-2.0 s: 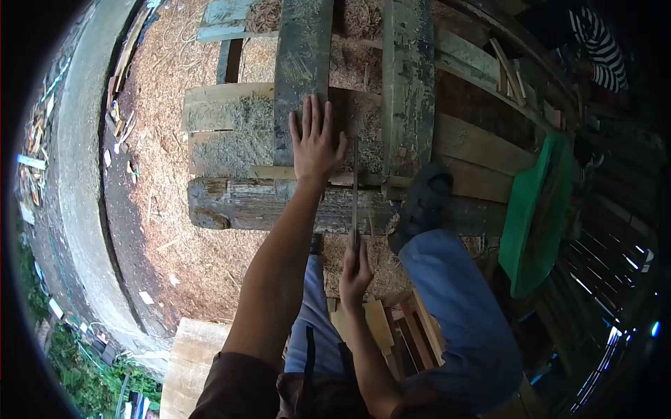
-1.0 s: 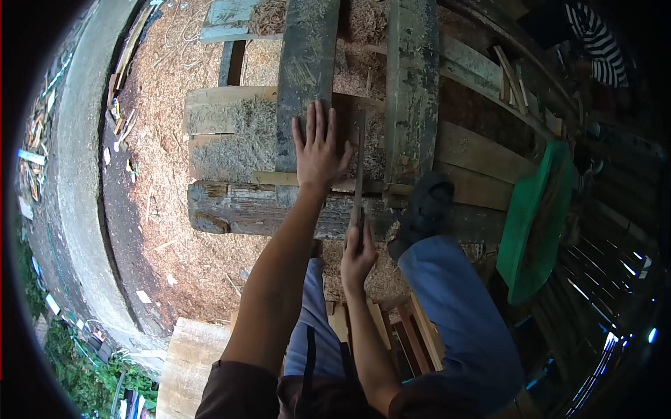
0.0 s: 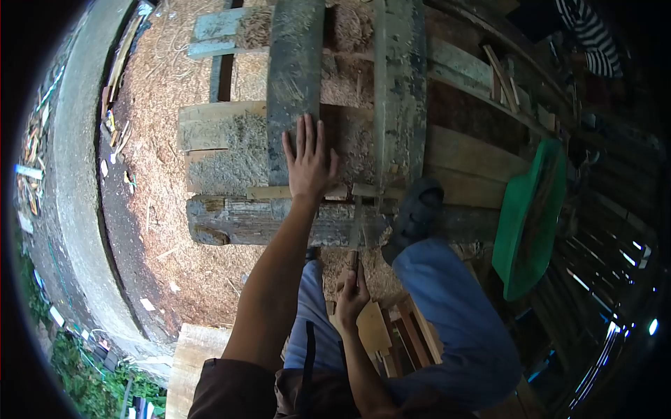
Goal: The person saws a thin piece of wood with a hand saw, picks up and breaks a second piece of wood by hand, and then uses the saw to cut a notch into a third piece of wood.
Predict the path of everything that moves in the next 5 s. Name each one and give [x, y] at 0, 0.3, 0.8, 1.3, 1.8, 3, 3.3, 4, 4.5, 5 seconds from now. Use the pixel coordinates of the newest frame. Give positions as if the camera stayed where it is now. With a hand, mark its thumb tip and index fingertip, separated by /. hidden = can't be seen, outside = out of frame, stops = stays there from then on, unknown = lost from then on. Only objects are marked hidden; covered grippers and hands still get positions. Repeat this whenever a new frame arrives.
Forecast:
hand saw: [356, 228] [354, 192] [407, 104] [414, 113] stops
short yellowish wooden strip: [296, 193] [297, 192] [299, 192] [302, 192] [286, 192] [436, 293] [492, 309] [561, 281] [543, 314] [418, 364]
small wood offcut: [381, 192] [381, 192] [381, 192] [367, 194] [328, 169] [443, 222] [473, 257] hidden hidden hidden
left hand: [332, 154]/[319, 124] [329, 149]/[318, 120] [330, 148]/[319, 119] [328, 148]/[317, 119] [323, 150]/[316, 121] [395, 297]/[403, 285] [472, 308]/[479, 301] [545, 300]/[566, 277] [536, 317]/[543, 315] [364, 362]/[344, 362]
right hand: [351, 273]/[355, 261] [354, 238]/[366, 222] [405, 152]/[415, 136] [384, 200]/[392, 188] [337, 184]/[343, 178] [475, 301]/[470, 292] [505, 318]/[510, 310] [555, 293]/[564, 287] [544, 318]/[552, 311] [457, 367]/[466, 357]

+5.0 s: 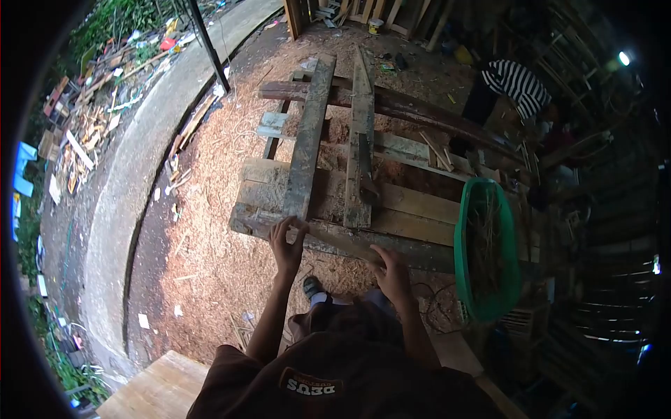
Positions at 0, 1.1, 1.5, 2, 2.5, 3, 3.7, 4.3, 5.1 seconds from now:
short yellowish wooden strip: [338, 241] [318, 209] stops
long brown wooden strip: hidden hidden hidden hidden hidden hidden [249, 405] [234, 365] [278, 224]
left hand: [306, 229]/[296, 217] [308, 233]/[294, 227] [290, 313]/[281, 314] [283, 386]/[280, 385] [272, 398]/[269, 399] [268, 391]/[265, 392] [265, 397]/[256, 400] [235, 362]/[228, 358] [276, 231]/[277, 219]
right hand: [372, 262]/[374, 249] [351, 225]/[346, 213] [311, 261]/[303, 256] [287, 359]/[279, 360] [273, 388]/[266, 389] [276, 383]/[270, 384] [266, 402]/[260, 406] [279, 341]/[271, 347] [316, 237]/[307, 220]

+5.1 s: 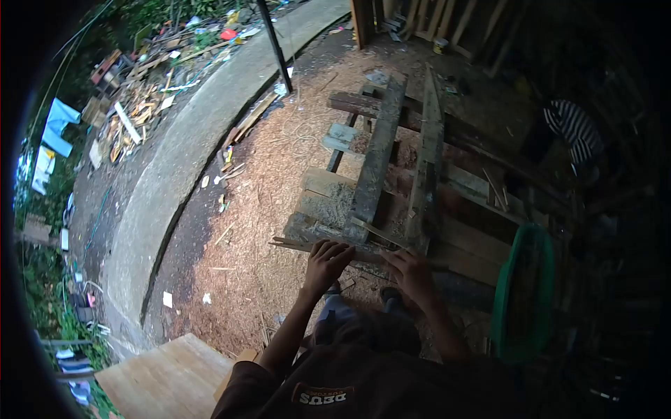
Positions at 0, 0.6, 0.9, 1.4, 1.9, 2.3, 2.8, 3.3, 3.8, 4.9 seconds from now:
long brown wooden strip: [351, 252] [356, 258] [368, 249] [379, 220] [400, 267] [392, 267] [405, 236] [394, 227] [393, 221] [391, 229]
left hand: [348, 259]/[352, 248] [343, 271]/[347, 255] [352, 269]/[350, 255] [339, 255]/[343, 236] [326, 241]/[329, 235] [343, 250]/[347, 249] [374, 224]/[378, 220] [359, 233]/[362, 221] [364, 210]/[364, 203] [362, 207]/[359, 200]
right hand: [387, 271]/[382, 254] [375, 262]/[371, 256] [363, 258]/[383, 245] [385, 248]/[393, 234] [383, 267]/[385, 258] [400, 274]/[403, 267] [400, 241]/[402, 238] [393, 242]/[394, 235] [399, 234]/[399, 226] [399, 244]/[404, 238]

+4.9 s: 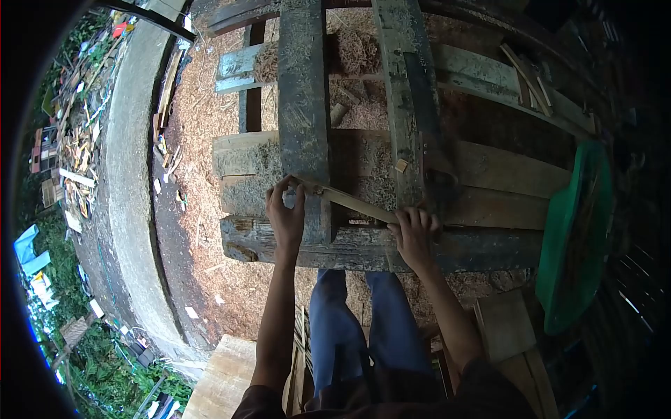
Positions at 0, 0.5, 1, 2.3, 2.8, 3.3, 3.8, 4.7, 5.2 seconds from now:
short yellowish wooden strip: [359, 205] [346, 203] [352, 204] [333, 201] [334, 204] [323, 190] [367, 171] [497, 205] [497, 205]
long brown wooden strip: [367, 207] [356, 206] [373, 208] [345, 205] [347, 206] [367, 216] [456, 169] [488, 205] [328, 196]
left hand: [301, 188]/[291, 176] [285, 196]/[273, 191] [318, 201]/[300, 178] [377, 213]/[385, 203] [375, 217]/[386, 204] [359, 202]/[370, 184] [397, 213]/[418, 199] [471, 257]/[496, 250] [385, 217]/[384, 211]
right hand: [390, 225]/[396, 211] [382, 216]/[388, 197] [391, 217]/[400, 204] [408, 215]/[410, 209] [407, 215]/[407, 206] [407, 234]/[411, 223] [471, 243]/[475, 237] [497, 263]/[503, 258] [391, 216]/[392, 206]

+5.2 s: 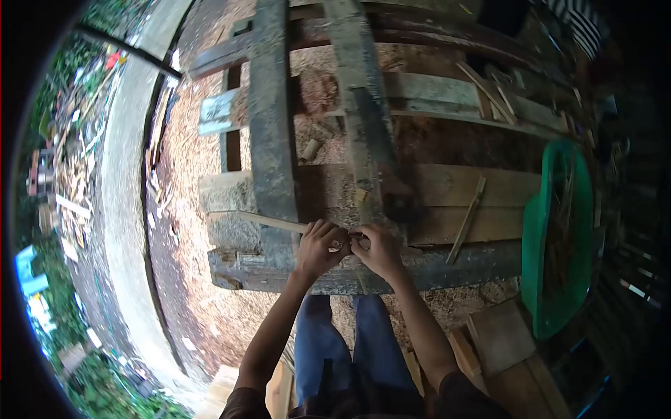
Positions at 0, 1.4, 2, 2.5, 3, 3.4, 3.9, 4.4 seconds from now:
hand saw: [381, 155] [347, 252] [341, 246] [341, 260] [341, 242] [339, 238] [339, 247] [338, 249]
long brown wooden strip: [294, 227] [314, 228] stops
left hand: [347, 243]/[344, 238] [335, 225]/[302, 192] [333, 227]/[303, 187] [320, 196]/[297, 168] unknown
right hand: [352, 241]/[353, 232] [350, 289]/[357, 283] [342, 287]/[351, 277] [340, 290]/[347, 281] [347, 287]/[355, 276] [343, 280]/[351, 271] [339, 289]/[349, 281] [337, 296]/[348, 282]

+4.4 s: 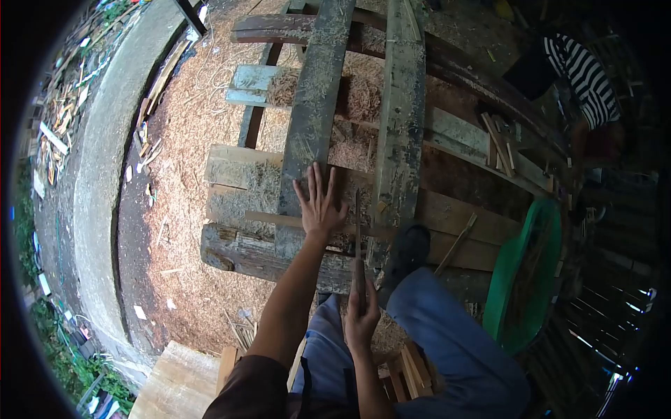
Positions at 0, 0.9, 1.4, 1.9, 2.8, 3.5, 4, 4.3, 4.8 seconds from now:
hand saw: [358, 251] [359, 263] [359, 244] [358, 246] [357, 272] [359, 240] [359, 249] [359, 237] [358, 252]
right hand: [352, 294]/[359, 282] [357, 301]/[359, 293] [355, 283]/[356, 278] [356, 290]/[359, 284] [355, 318]/[357, 308] [360, 275]/[363, 268] [360, 291]/[364, 283] [358, 274]/[362, 267] [357, 292]/[366, 283]

